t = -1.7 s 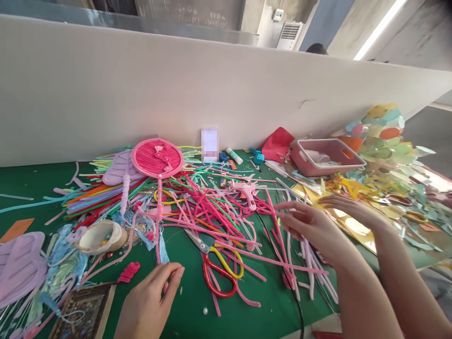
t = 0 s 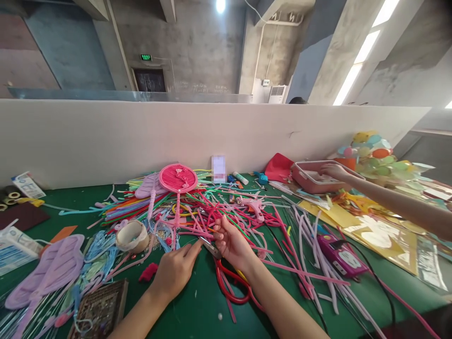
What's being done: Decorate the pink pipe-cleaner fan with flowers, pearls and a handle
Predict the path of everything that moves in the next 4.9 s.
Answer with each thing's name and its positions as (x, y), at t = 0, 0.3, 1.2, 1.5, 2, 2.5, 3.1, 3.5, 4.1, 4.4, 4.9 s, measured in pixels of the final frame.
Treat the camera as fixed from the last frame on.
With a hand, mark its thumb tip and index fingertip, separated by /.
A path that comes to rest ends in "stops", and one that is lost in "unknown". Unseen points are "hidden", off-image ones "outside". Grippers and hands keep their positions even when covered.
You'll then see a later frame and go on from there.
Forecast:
left hand: (193, 253)/(202, 243) (188, 251)/(202, 241) (185, 244)/(191, 238) (182, 246)/(194, 239) (185, 247)/(197, 242) (187, 249)/(194, 254) (195, 252)/(198, 255) (194, 250)/(200, 247) (198, 254)/(202, 253) (202, 257)/(203, 259) (199, 254)/(202, 254)
right hand: (223, 216)/(218, 224) (223, 215)/(221, 222) (216, 219)/(211, 231) (213, 222)/(209, 232) (212, 225)/(205, 237) (210, 227)/(200, 239) (211, 232)/(202, 239) (216, 223)/(205, 233) (220, 224)/(208, 239) (216, 226)/(218, 251) (216, 229)/(211, 243)

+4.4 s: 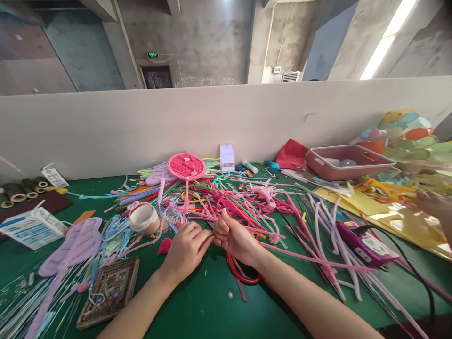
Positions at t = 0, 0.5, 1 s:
right hand: (225, 206)/(227, 231) (224, 208)/(220, 223) (223, 210)/(214, 222)

